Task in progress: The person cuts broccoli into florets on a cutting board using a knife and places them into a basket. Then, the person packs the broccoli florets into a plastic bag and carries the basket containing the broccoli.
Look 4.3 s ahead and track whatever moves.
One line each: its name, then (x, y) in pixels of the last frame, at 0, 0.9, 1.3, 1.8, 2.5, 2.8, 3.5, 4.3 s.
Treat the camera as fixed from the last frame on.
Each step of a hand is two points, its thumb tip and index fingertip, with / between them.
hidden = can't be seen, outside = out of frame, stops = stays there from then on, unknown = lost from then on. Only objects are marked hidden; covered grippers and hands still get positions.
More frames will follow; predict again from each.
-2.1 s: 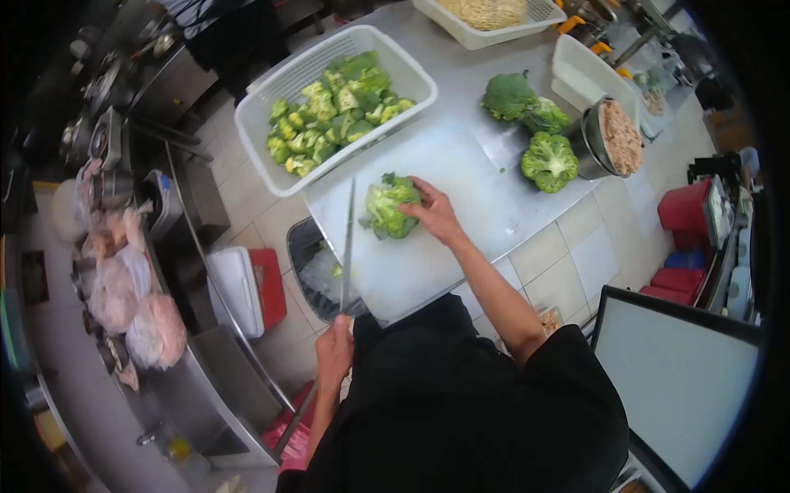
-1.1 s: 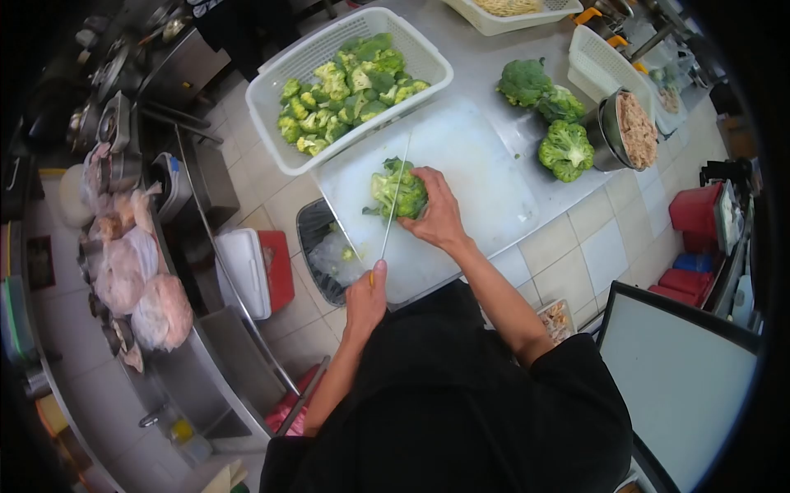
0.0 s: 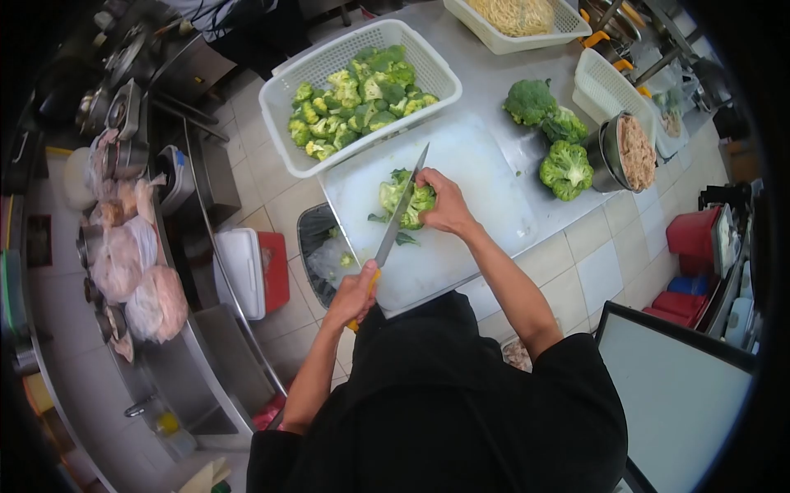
knife with yellow handle: (394, 226) (396, 227) (361, 242) (383, 235) (386, 236) (384, 229) (385, 229) (376, 238)
leafy broccoli head: (405, 201) (399, 201) (401, 200) (392, 204) (390, 209) (389, 210) (392, 214) (381, 214)
left hand: (370, 260)/(370, 299) (381, 275)/(379, 294) (350, 298)/(357, 324) (366, 287)/(371, 305) (374, 278)/(372, 291) (369, 278)/(369, 290) (367, 279)/(366, 297) (361, 293)/(366, 305)
right hand: (425, 210)/(424, 187) (383, 96)/(395, 60) (416, 203)/(392, 166) (400, 226)/(410, 201) (397, 229)/(409, 186) (400, 230)/(410, 195) (379, 102)/(380, 78) (390, 230)/(398, 198)

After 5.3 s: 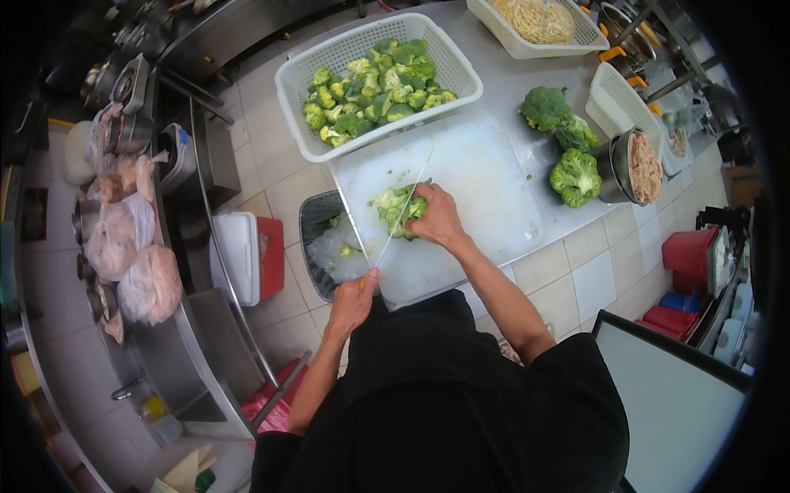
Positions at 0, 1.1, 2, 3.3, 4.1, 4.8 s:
knife with yellow handle: (394, 229) (394, 229) (370, 230) (401, 235) (405, 238) (422, 237)
leafy broccoli head: (397, 211) (400, 212) (395, 209) (413, 216) (422, 213) (430, 215)
left hand: (374, 269)/(368, 294) (374, 268)/(367, 289) (352, 293)/(361, 321) (372, 263)/(369, 299) (382, 259)/(377, 295) (403, 274)/(396, 298)
right hand: (410, 220)/(415, 198) (440, 195)/(445, 180) (403, 225)/(406, 193) (432, 215)/(424, 200) (444, 216)/(438, 201) (445, 219)/(449, 204)

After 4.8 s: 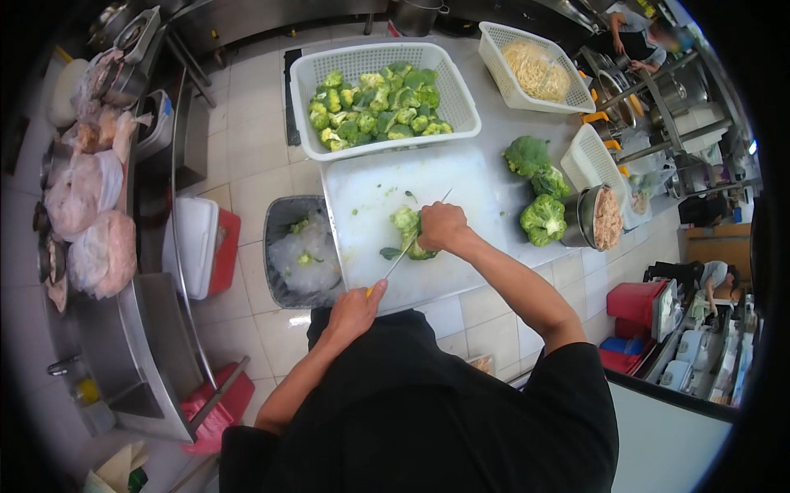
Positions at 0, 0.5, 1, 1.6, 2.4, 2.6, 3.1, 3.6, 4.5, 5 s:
knife with yellow handle: (405, 250) (402, 242) (392, 199) (409, 189) (409, 189) (409, 189) (409, 189) (409, 189) (404, 191) (391, 204)
leafy broccoli head: (413, 232) (424, 225) (438, 221) (439, 222) (435, 217) (451, 217) (451, 217) (451, 217) (444, 223) (435, 230)
left hand: (384, 282)/(369, 307) (379, 276)/(366, 302) (380, 223)/(355, 219) (407, 259)/(412, 234) (389, 262)/(384, 227) (397, 244)/(390, 216) (376, 220)/(382, 220) (375, 224)/(376, 225) (375, 231)/(365, 208) (363, 242)/(358, 232)
right hand: (428, 238)/(432, 224) (446, 220)/(449, 219) (457, 230)/(452, 222) (436, 212)/(430, 198) (439, 227)/(428, 200) (407, 253)/(395, 210) (389, 246)/(394, 225) (390, 249)/(381, 228) (445, 232)/(444, 208) (443, 225)/(440, 223)

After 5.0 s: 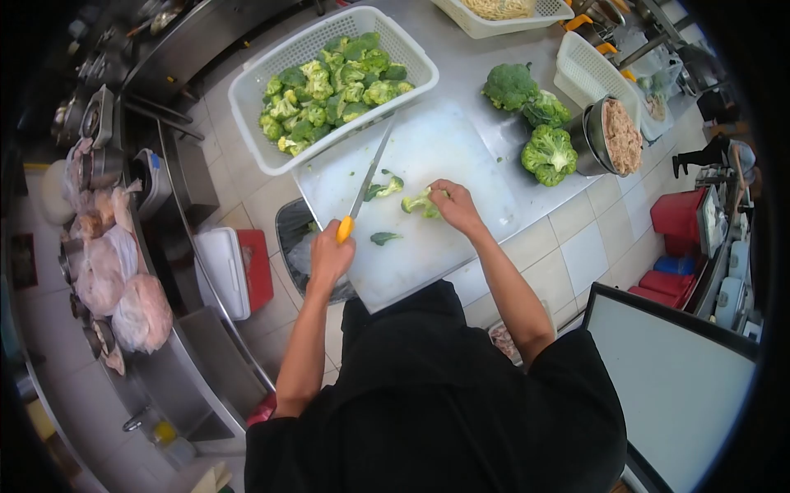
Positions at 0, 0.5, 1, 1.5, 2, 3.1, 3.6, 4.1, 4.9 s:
knife with yellow handle: (363, 192) (397, 231) (400, 235) (325, 247) (281, 277) (321, 261) (361, 243) (370, 229) (389, 209)
leafy broccoli head: (422, 203) (432, 196) (427, 202) (379, 244) (309, 237) hidden hidden hidden hidden
light green broccoli head: (549, 155) (549, 155) (549, 155) (549, 155) (549, 155) (549, 155) (550, 163) (403, 187) (400, 185)
left hand: (348, 240)/(343, 229) (370, 278)/(365, 294) (378, 275)/(368, 288) (310, 302)/(323, 314) (287, 324)/(308, 336) (310, 306)/(326, 325) (339, 286)/(344, 309) (356, 279)/(353, 292) (375, 248)/(366, 265)
right hand: (431, 194)/(429, 192) (444, 185)/(450, 182) (437, 192)/(443, 191) (370, 257)/(373, 227) (304, 243)/(308, 223) (460, 114)/(506, 96) (549, 176)/(576, 172) (402, 196)/(418, 156) (404, 217)/(422, 164)

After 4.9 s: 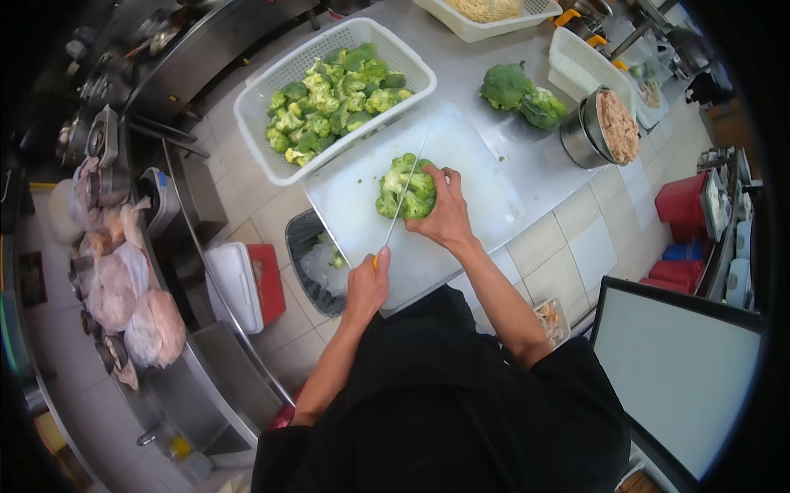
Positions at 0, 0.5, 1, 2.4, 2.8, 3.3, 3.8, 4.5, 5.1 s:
knife with yellow handle: (397, 212) (393, 220) (392, 223) (377, 222) (369, 232) (372, 225) (376, 225) (365, 222) (354, 223)
light green broccoli head: (406, 189) (406, 189) (402, 197) (384, 207) (375, 218) (376, 203) (374, 204) (370, 212) (367, 207)
left hand: (386, 251)/(378, 268) (380, 251)/(372, 270) (372, 268)/(370, 290) (366, 267)/(366, 285) (353, 282)/(359, 305) (364, 278)/(365, 295) (365, 267)/(363, 284) (350, 272)/(354, 294) (349, 290)/(357, 303)
right hand: (412, 219)/(427, 166) (428, 206)/(436, 165) (427, 202)/(413, 145) (380, 115)/(395, 67) (392, 229)/(375, 190) (386, 222)/(394, 185) (386, 226)/(387, 195) (323, 116)/(321, 87) (384, 217)/(380, 187)

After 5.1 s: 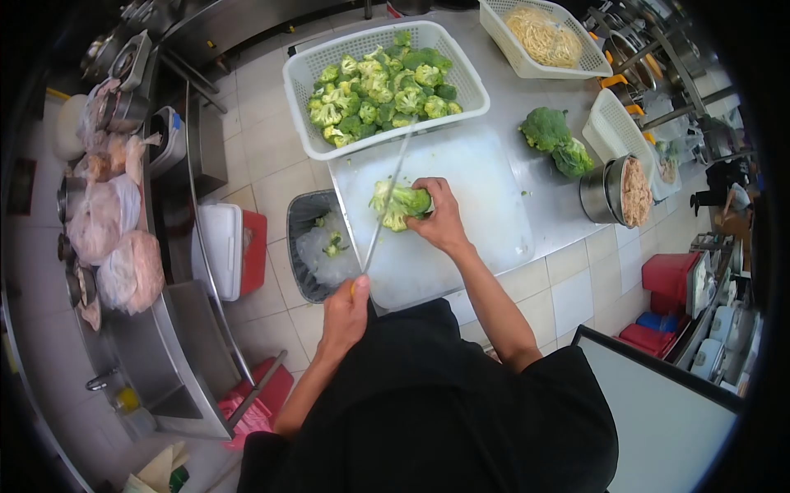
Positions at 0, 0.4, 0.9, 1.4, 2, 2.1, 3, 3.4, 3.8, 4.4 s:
knife with yellow handle: (383, 216) (403, 217) (408, 235) (400, 197) (314, 89) (311, 71) (395, 225) (376, 240) (338, 257) (417, 242)
light green broccoli head: (399, 203) (396, 213) (413, 220) (405, 217) (405, 217) (405, 217) (405, 213) (421, 216) (432, 115) hidden
left hand: (363, 280)/(363, 295) (379, 271)/(372, 287) (380, 264)/(377, 294) (391, 252)/(391, 272) (361, 140)/(341, 146) (357, 118)/(335, 133) (374, 281)/(362, 295) (361, 280)/(362, 301) (332, 301)/(344, 327) (392, 276)/(391, 306)
right hand: (410, 218)/(415, 189) (405, 232)/(413, 203) (429, 234)/(437, 210) (453, 231)/(471, 204) (400, 126)/(414, 98) (394, 109)/(413, 73) (401, 237)/(413, 203) (408, 235)/(420, 202) (406, 144)/(431, 101) (537, 139)/(535, 107)

